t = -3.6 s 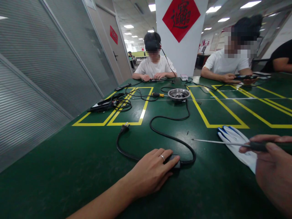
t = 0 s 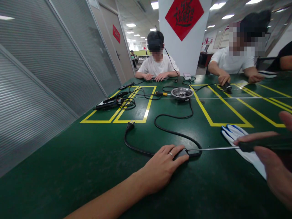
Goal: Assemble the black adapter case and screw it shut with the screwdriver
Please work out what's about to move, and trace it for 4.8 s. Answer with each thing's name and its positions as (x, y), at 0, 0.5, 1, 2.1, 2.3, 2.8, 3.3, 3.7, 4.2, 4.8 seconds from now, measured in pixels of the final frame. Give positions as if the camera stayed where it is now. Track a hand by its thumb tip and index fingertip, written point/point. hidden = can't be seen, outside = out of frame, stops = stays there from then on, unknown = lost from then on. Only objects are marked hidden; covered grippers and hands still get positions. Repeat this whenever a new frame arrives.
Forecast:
green-handled screwdriver: (246, 147) (223, 124) (211, 118) (216, 120) (217, 121) (222, 120) (212, 132) (188, 132) (160, 136) (168, 139)
black adapter top cover: (182, 153) (182, 153) (182, 153) (181, 153) (181, 153) (181, 154) (177, 155) stops
left hand: (173, 166)/(190, 157) (173, 168)/(190, 157) (172, 168)/(189, 156) (173, 168)/(190, 157) (173, 168)/(190, 157) (178, 167)/(189, 154) (175, 167)/(174, 150) stops
right hand: (253, 146)/(283, 116) (225, 134)/(279, 73) (231, 113)/(242, 71) (228, 112)/(239, 74) (227, 115)/(241, 77) (231, 117)/(251, 70) (228, 131)/(278, 82) (203, 133)/(213, 86) (178, 136)/(167, 96) (181, 137)/(178, 94)

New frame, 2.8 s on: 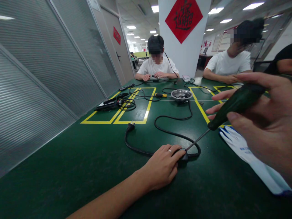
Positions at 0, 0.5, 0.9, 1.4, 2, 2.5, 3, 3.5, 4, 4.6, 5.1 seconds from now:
green-handled screwdriver: (217, 121) (208, 132) (185, 131) (162, 135) (169, 137) (178, 130) (243, 135) (209, 145) (217, 153) stops
black adapter top cover: (181, 153) (176, 154) (175, 155) (175, 154) (175, 155) (176, 155) (177, 156) (153, 135) (153, 136) (151, 136) (151, 137)
black adapter bottom shell: (182, 160) (177, 161) (176, 162) (176, 162) (177, 161) (178, 161) (178, 163) (156, 141) (155, 142) (154, 141) (152, 142)
circuit board with black power cord: (180, 156) (176, 157) (176, 157) (175, 157) (176, 157) (177, 157) (177, 158) (153, 137) (153, 138) (151, 137) (151, 138)
left hand: (177, 166)/(188, 153) (175, 166)/(174, 150) (175, 166)/(173, 151) (175, 167)/(174, 151) (175, 166)/(175, 150) (176, 164)/(176, 145) (183, 168)/(180, 145) (157, 141)/(155, 133) (157, 141)/(156, 133) (154, 140)/(155, 134) (151, 144)/(154, 134)
right hand: (226, 118)/(242, 77) (223, 131)/(262, 89) (201, 133)/(209, 91) (178, 135)/(170, 101) (181, 136)/(179, 99) (192, 128)/(189, 85) (237, 119)/(242, 95) (203, 142)/(201, 131) (174, 144)/(171, 132) (165, 148)/(163, 138) (164, 148)/(163, 138)

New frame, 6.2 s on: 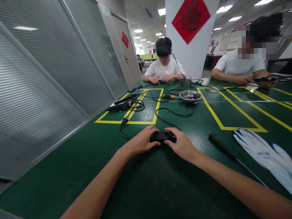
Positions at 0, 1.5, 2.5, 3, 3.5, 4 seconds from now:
black adapter top cover: (163, 136) (221, 132) (205, 133) stops
black adapter bottom shell: (162, 142) (163, 143) (162, 143) (179, 148) (194, 160) (190, 163)
circuit board with black power cord: (162, 139) (161, 139) (159, 132) (161, 134) (184, 155) (190, 158)
left hand: (160, 143)/(162, 133) (166, 142)/(164, 134) (164, 135)/(160, 129) (167, 138)/(162, 131) (193, 164)/(185, 148) (186, 167)/(191, 151)
right hand: (166, 137)/(165, 129) (225, 126)/(214, 125) (186, 146)/(180, 138) (186, 155)/(177, 153) (207, 164)/(201, 150) (210, 163)/(198, 155)

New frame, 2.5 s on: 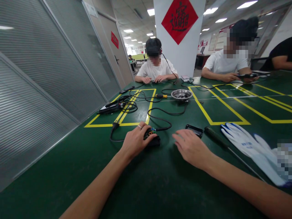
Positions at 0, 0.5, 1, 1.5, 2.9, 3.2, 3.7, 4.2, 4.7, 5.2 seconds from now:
green-handled screwdriver: (224, 145) (224, 145) (224, 145) (224, 145) (224, 145) (224, 145) (224, 145) (224, 145) (224, 145) (231, 131)
black adapter top cover: (194, 130) (194, 130) (194, 130) (194, 130) (196, 132) (198, 131) (200, 132) (177, 150) (178, 154) (179, 155)
black adapter bottom shell: (154, 142) (170, 146) (183, 156) (180, 159) (178, 161) stops
circuit board with black power cord: (150, 132) (152, 134) (174, 152) (180, 155) (178, 157) (178, 157) (178, 156) (179, 160) (178, 159) (178, 158)
left hand: (155, 134)/(151, 128) (158, 137)/(153, 131) (182, 160)/(175, 145) (177, 164)/(181, 148) (174, 165)/(184, 153) (175, 172)/(184, 151) (179, 152)/(180, 143) (177, 160)/(180, 143) (184, 171)/(181, 143) (185, 170)/(184, 146)
right hand: (176, 144)/(171, 136) (176, 152)/(169, 150) (196, 158)/(189, 146) (199, 157)/(188, 151) (202, 138)/(196, 129) (202, 138)/(200, 125) (206, 144)/(210, 128) (201, 156)/(201, 141) (209, 143)/(207, 133) (222, 130)/(225, 128)

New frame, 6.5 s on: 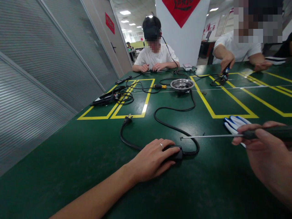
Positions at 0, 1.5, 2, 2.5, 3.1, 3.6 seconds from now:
green-handled screwdriver: (250, 134) (268, 139) (271, 135) (256, 143) (239, 152) (238, 154)
small black screw: (204, 134) (204, 134) (204, 134) (187, 140) (169, 146) (170, 148)
small black screw: (181, 139) (181, 148) (181, 148) hidden hidden hidden
left hand: (174, 163)/(181, 150) (176, 165)/(181, 150) (167, 162)/(173, 147) (170, 158)/(172, 143) (170, 159)/(171, 145) (167, 151)/(171, 150)
right hand: (256, 130)/(265, 124) (271, 131)/(285, 127) (280, 125)/outside unknown

